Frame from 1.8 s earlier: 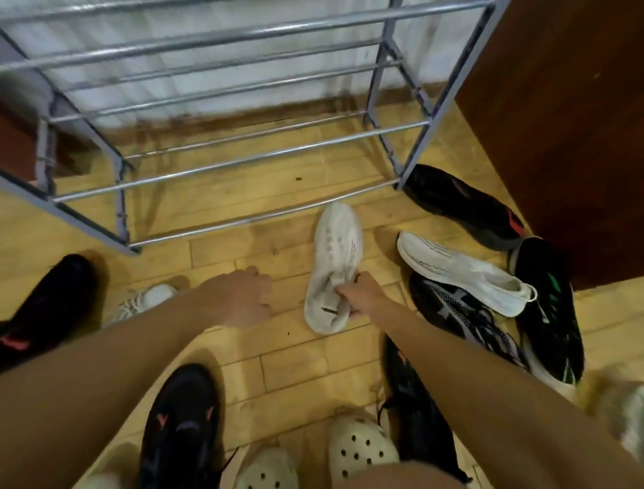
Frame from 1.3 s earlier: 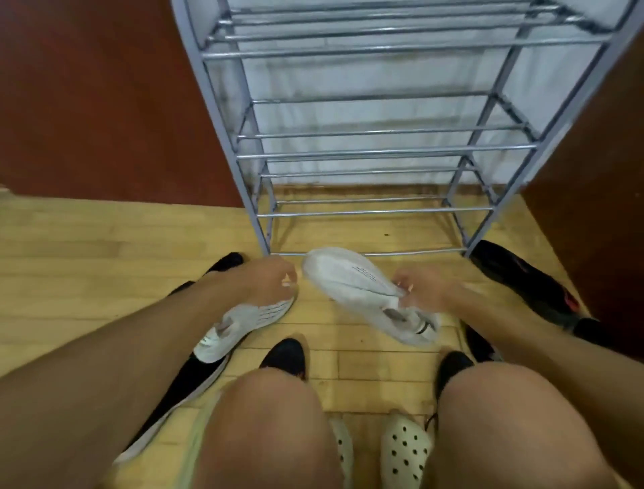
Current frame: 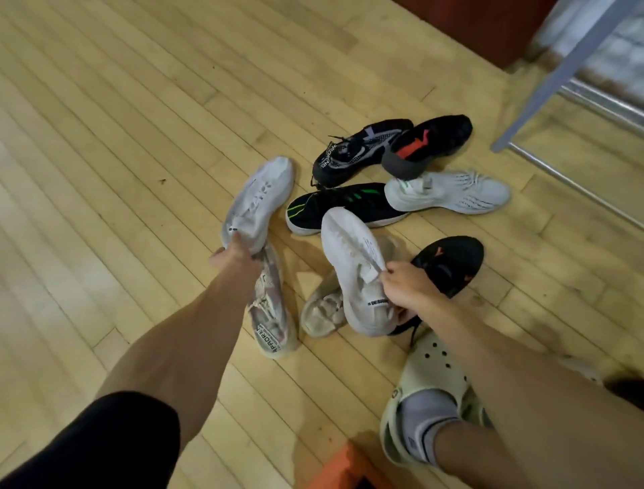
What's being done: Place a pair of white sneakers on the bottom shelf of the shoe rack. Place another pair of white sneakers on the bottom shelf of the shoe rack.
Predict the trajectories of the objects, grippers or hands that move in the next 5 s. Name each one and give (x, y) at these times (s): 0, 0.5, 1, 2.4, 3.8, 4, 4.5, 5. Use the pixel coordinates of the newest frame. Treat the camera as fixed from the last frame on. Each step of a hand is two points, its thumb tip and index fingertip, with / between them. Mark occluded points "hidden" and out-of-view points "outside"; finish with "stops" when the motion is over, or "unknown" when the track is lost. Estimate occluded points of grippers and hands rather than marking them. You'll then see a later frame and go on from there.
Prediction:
white sneaker with black label: (358, 270) (364, 280) (368, 281) (627, 213) (620, 157) stops
white sneaker with black label: (258, 204) (295, 253) (303, 269) (559, 180) (580, 128) stops
white sneaker with green heel stripe: (447, 193) (447, 193) (447, 193) (447, 193) (447, 193) (447, 193) (442, 195) (444, 226)
left hand: (238, 227)/(232, 245) (311, 296)/(298, 290) (311, 300)/(306, 301) (534, 205)/(533, 201) (523, 160)/(520, 138) (497, 165)/(490, 146) (449, 176)/(443, 167) (450, 199)/(456, 191)
right hand: (384, 270)/(379, 280) (381, 307)/(391, 308) (396, 313)/(399, 296) outside (613, 192)/(601, 194) (575, 204)/(561, 214) (527, 249)/(517, 256) (539, 259)/(526, 270)

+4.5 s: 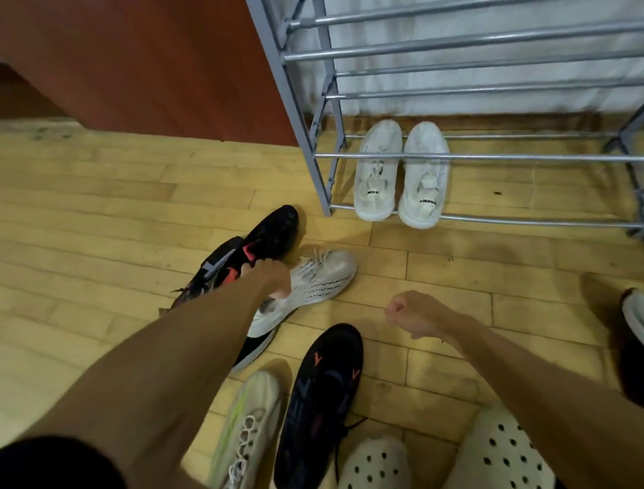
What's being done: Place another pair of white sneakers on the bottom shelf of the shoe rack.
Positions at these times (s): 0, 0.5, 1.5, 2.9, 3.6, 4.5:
white sneaker with green heel stripe: (302, 287) (328, 310) (579, 325) (572, 336) (562, 251) (535, 175)
white sneaker with green heel stripe: (635, 313) (635, 313) outside outside outside (598, 178)
left hand: (277, 285)/(276, 273) (299, 297)/(307, 281) (582, 359)/(570, 339) (594, 366)/(572, 344) (557, 286)/(549, 268) (522, 191)/(525, 184)
right hand: (388, 314)/(389, 321) (404, 318)/(406, 330) outside outside outside (623, 209)/(619, 205)

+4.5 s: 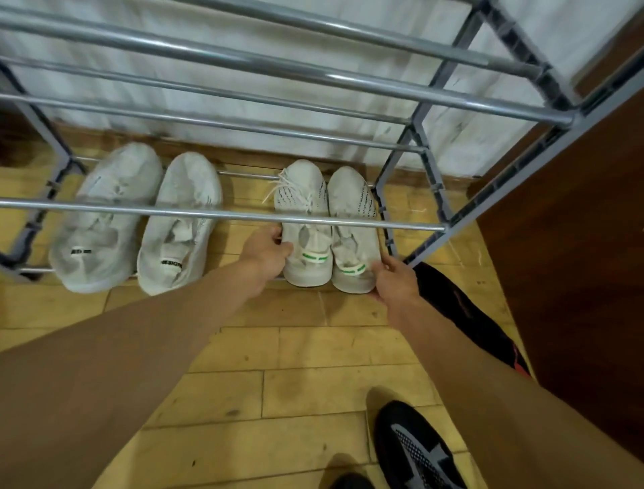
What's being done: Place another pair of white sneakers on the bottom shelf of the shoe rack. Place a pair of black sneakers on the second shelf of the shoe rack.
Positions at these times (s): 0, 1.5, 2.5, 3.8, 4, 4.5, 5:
black sneaker with orange marks: outside outside outside (23, 465) (47, 425) (92, 401) (63, 441)
left hand: (287, 244)/(293, 235) outside unknown
right hand: (374, 261)/(374, 255) outside outside/(362, 482) (52, 441)/(84, 419) (75, 439)/(113, 370) (151, 475)/(174, 397) outside/(160, 444)

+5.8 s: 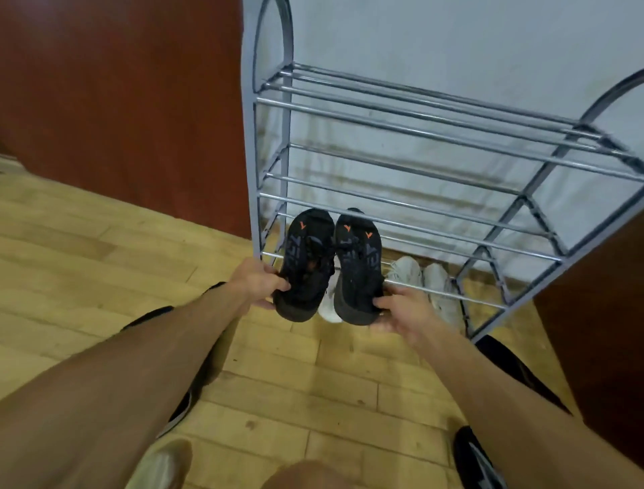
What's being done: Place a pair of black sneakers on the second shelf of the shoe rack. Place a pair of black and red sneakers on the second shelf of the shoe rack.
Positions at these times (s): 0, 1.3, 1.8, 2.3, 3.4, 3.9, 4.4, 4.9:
black sneaker with orange marks: (358, 267) (347, 237) stops
black sneaker with orange marks: (305, 265) (308, 227) stops
black sneaker with red heel tab: (201, 333) (201, 333) (201, 333) (208, 337) outside outside (535, 396) (514, 410)
black sneaker with red heel tab: (518, 371) (518, 371) (518, 371) (518, 371) (518, 371) (533, 390) (550, 412) (527, 420)
left hand: (290, 288)/(286, 283) (189, 274)/(197, 280) (162, 371)/(166, 377) (198, 373)/(191, 382) (598, 437)/(597, 387) outside/(629, 442) (530, 404)/(522, 399) (508, 411)/(502, 412)
right hand: (372, 306)/(369, 289) (259, 312)/(251, 303) (218, 398)/(215, 388) (263, 405)/(259, 403) outside outside (574, 420)/(571, 418) (530, 460)/(531, 464)

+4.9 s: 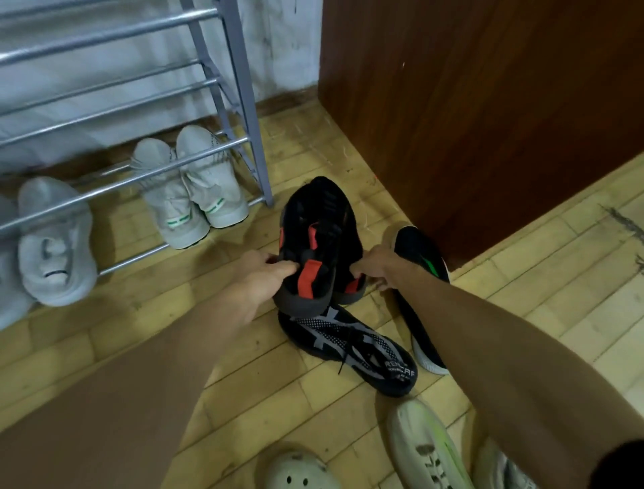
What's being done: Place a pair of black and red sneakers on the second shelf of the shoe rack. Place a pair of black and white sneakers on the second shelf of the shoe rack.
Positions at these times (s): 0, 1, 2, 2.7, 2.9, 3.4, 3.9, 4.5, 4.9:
black sneaker with red heel tab: (307, 252) (145, 228) (92, 121) (83, 111) stops
black sneaker with red heel tab: (342, 240) (277, 205) (184, 108) (168, 90) stops
black and white patterned sneaker: (349, 348) (349, 348) (349, 348) (349, 348) (349, 348) (351, 350) (324, 321) hidden hidden
left hand: (298, 259)/(295, 264) (145, 288)/(154, 262) (91, 152)/(96, 150) (361, 404)/(355, 352) (347, 456)/(338, 411) (320, 384)/(311, 372) (236, 391)/(235, 369) unknown
right hand: (354, 276)/(361, 274) (316, 258)/(305, 248) (202, 132)/(205, 124) (376, 326)/(373, 307) (393, 370)/(387, 350) (370, 364)/(373, 329) (370, 336)/(363, 317) unknown

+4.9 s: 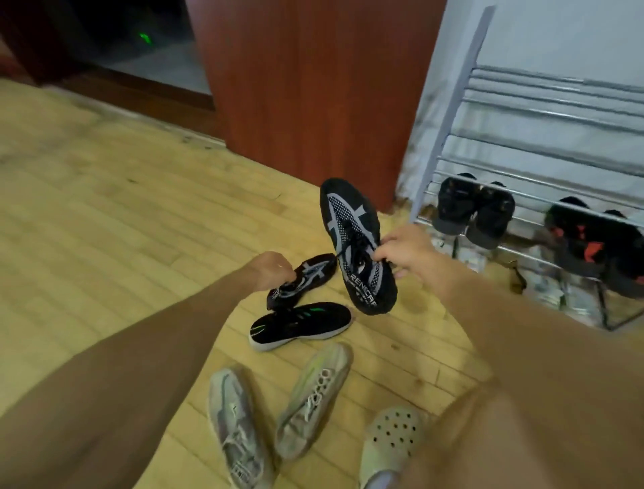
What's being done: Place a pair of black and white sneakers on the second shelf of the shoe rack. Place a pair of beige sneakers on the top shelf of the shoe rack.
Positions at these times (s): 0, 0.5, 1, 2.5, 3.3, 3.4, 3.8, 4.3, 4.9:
black and white patterned sneaker: (357, 246) (347, 311) (347, 322) (532, 181) (521, 170) (524, 168) (524, 168) (524, 168) hidden
black and white patterned sneaker: (303, 281) (303, 281) (308, 279) (495, 157) (495, 151) (497, 153) (497, 153) hidden hidden
left hand: (297, 276)/(291, 272) (275, 281)/(272, 267) (290, 293)/(284, 294) (487, 174)/(478, 176) (483, 170)/(486, 167) (499, 172)/(501, 172) outside outside outside
right hand: (373, 260)/(374, 253) (353, 295)/(349, 301) (354, 335)/(353, 322) (554, 198)/(550, 194) (552, 188)/(544, 188) (555, 199)/(546, 199) outside outside outside

